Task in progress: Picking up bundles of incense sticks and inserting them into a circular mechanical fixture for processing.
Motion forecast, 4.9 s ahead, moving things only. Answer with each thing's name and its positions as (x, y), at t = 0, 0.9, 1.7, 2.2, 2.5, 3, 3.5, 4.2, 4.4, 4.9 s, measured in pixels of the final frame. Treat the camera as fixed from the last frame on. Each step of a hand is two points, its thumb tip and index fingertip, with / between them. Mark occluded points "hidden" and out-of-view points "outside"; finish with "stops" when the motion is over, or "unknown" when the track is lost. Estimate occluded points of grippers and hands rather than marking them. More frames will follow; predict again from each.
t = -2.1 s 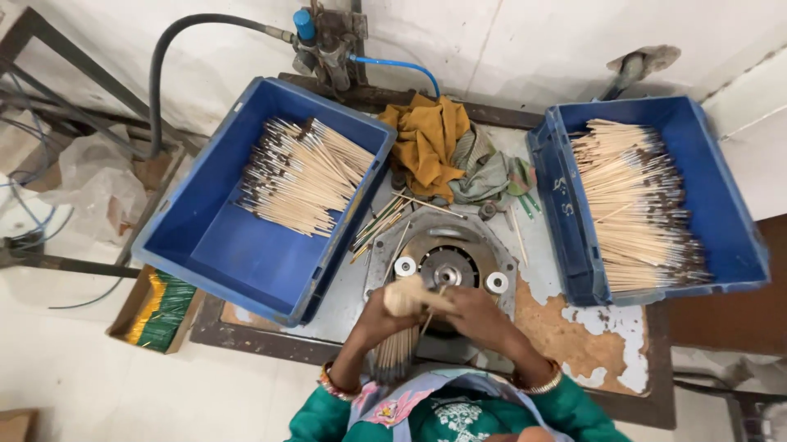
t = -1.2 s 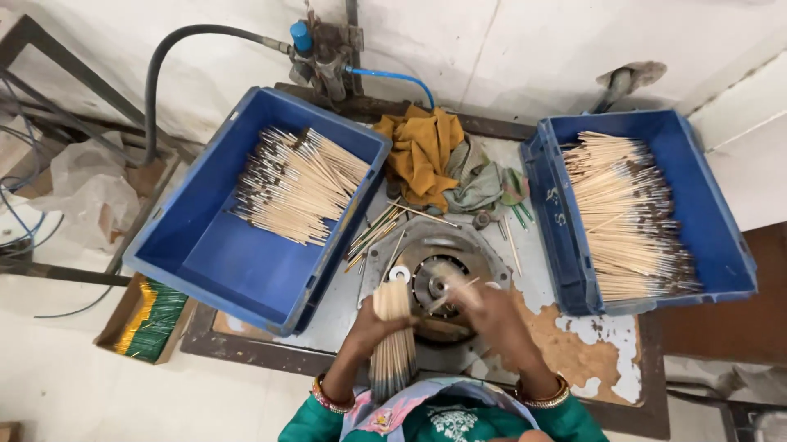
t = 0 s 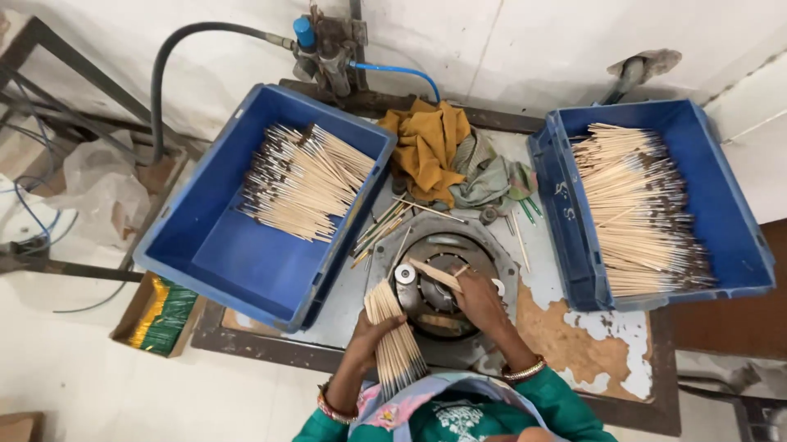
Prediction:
large bundle of dark-tipped wooden sticks: (392, 336) (403, 344) (401, 337) (397, 344) (373, 317) (397, 350) (398, 333) (408, 331) (400, 344) (408, 332)
small bunch of dark-tipped wooden sticks: (448, 280) (493, 322) hidden hidden hidden hidden hidden hidden hidden hidden
small bunch of dark-tipped wooden sticks: hidden hidden hidden (414, 305) (504, 253) (471, 282) (495, 290) (452, 308) (459, 285) (445, 313)
left hand: (402, 315)/(398, 303) (417, 327)/(412, 312) (413, 320)/(404, 305) (413, 334)/(410, 313) (384, 304)/(377, 297) (405, 329)/(398, 314) (417, 325)/(406, 304) (429, 331)/(424, 305) (411, 319)/(406, 310) (424, 333)/(418, 310)
right hand: (453, 287)/(452, 272) (471, 324)/(468, 320) (562, 261)/(560, 252) (416, 308)/(422, 305) (512, 255)/(509, 262) (461, 284)/(458, 281) (462, 302)/(458, 296) (462, 316)/(454, 301) (481, 294)/(476, 282) (451, 306)/(444, 294)

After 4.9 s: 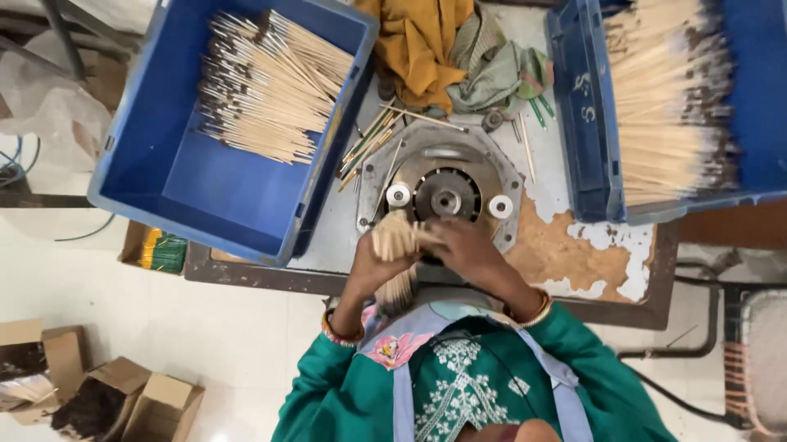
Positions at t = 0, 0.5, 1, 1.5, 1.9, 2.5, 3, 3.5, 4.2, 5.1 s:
large bundle of dark-tipped wooden sticks: (393, 257) (381, 267) (382, 264) (383, 265) (382, 255) (390, 253) (376, 268) (381, 255) stops
small bunch of dark-tipped wooden sticks: (433, 238) (443, 196) (454, 223) (447, 203) (445, 190) (430, 237) (437, 200) (436, 186) (469, 192) (442, 183)
left hand: (411, 258)/(404, 232) (392, 253)/(387, 236) (405, 253)/(401, 234) (395, 256)/(389, 238) (396, 237)/(391, 227) (408, 250)/(409, 230) (388, 252)/(383, 233) (394, 239)/(393, 227) (400, 244)/(400, 220) (401, 243)/(397, 230)
right hand: (440, 230)/(432, 217) (453, 205)/(450, 191) (447, 239)/(439, 222) (448, 217)/(438, 204) (458, 214)/(448, 204) (438, 236)/(431, 220) (447, 207)/(442, 191) (455, 204)/(449, 194) (453, 219)/(444, 204) (458, 202)/(456, 194)

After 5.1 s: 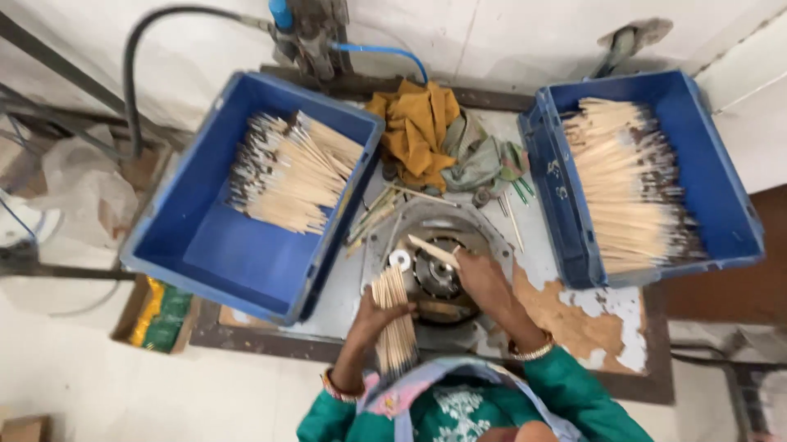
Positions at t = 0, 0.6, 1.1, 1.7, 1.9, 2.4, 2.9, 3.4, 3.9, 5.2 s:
small bunch of dark-tipped wooden sticks: (445, 257) (437, 294) (443, 269) (450, 266) (446, 268) (449, 259) (435, 288) (446, 263) (462, 279) (451, 267)
right hand: (460, 272)/(458, 266) (443, 300)/(439, 280) (452, 275)/(452, 266) (461, 272)/(461, 265) (455, 275)/(453, 265) (460, 276)/(458, 261) (443, 289)/(439, 276) (457, 272)/(456, 262) (451, 296)/(445, 280) (453, 278)/(454, 269)

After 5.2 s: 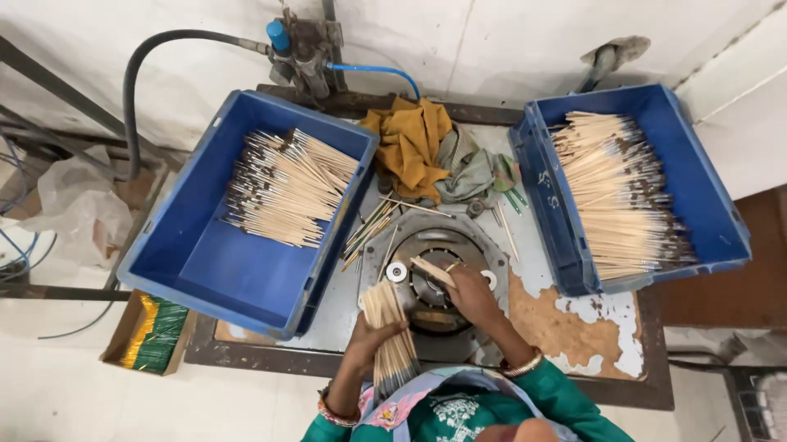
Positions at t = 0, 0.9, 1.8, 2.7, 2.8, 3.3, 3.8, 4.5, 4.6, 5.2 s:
large bundle of dark-tipped wooden sticks: (390, 338) (391, 339) (393, 331) (398, 322) (392, 325) (388, 333) (395, 339) (386, 326) (392, 335) (391, 325)
small bunch of dark-tipped wooden sticks: (444, 277) (442, 285) (425, 310) (434, 307) (459, 282) (443, 272) (440, 280) (456, 275) (440, 280) (441, 299)
left hand: (401, 328)/(396, 312) (407, 327)/(399, 307) (412, 328)/(406, 308) (416, 322)/(412, 304) (416, 319)/(412, 304) (399, 322)/(394, 309) (401, 313)/(395, 304) (405, 315)/(402, 306) (399, 314)/(396, 306) (410, 328)/(408, 303)
right hand: (446, 288)/(447, 279) (441, 293)/(436, 278) (435, 309)/(429, 288) (435, 310)/(436, 295) (447, 301)/(443, 290) (444, 287)/(441, 273) (450, 284)/(448, 269) (452, 288)/(452, 274) (449, 284)/(449, 273) (438, 311)/(436, 289)

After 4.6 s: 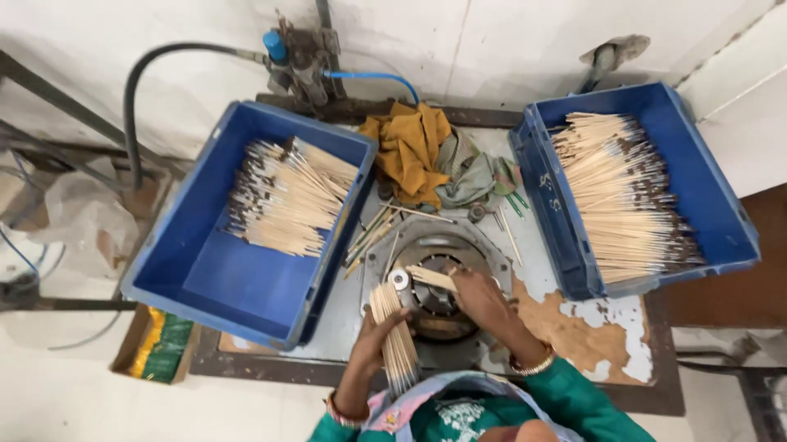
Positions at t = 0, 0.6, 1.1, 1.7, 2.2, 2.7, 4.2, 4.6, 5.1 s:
small bunch of dark-tipped wooden sticks: (443, 281) (443, 300) (436, 281) (440, 282) (438, 309) (439, 284) (435, 279) (416, 304) (436, 270)
left hand: (401, 315)/(398, 308) (413, 329)/(411, 305) (399, 331)/(395, 317) (395, 319)/(391, 307) (414, 324)/(410, 303) (397, 329)/(395, 319) (394, 323)/(389, 312) (405, 329)/(397, 299) (393, 321)/(391, 309)
right hand: (452, 286)/(452, 274) (441, 312)/(438, 290) (446, 288)/(442, 274) (451, 284)/(444, 269) (427, 310)/(429, 295) (445, 289)/(441, 274) (445, 288)/(445, 275) (421, 303)/(422, 287) (444, 282)/(446, 268)

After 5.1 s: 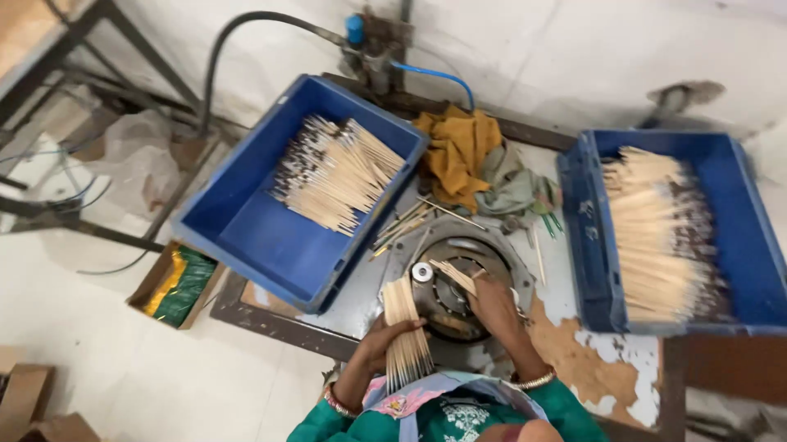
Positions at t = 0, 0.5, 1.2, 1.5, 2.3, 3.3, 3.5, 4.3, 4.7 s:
large bundle of dark-tipped wooden sticks: (405, 334) (413, 331) (423, 329) (418, 330) (412, 338) (410, 341) (414, 337) (413, 333) (411, 324)
small bunch of dark-tipped wooden sticks: (465, 282) (493, 297) (459, 315) (475, 289) (478, 289) (475, 290) (476, 297) (475, 290) (482, 287)
left hand: (416, 323)/(415, 311) (437, 324)/(434, 311) (442, 329)/(439, 306) (436, 322)/(433, 311) (427, 315)/(421, 304) (420, 327)/(420, 319) (430, 328)/(427, 311) (430, 324)/(426, 313) (428, 312)/(420, 301)
right hand: (471, 295)/(475, 282) (468, 309)/(472, 300) (453, 320)/(461, 302) (482, 298)/(483, 291) (484, 297)/(483, 280) (481, 300)/(482, 279) (468, 301)/(473, 287) (472, 299)/(474, 285) (490, 298)/(494, 281)

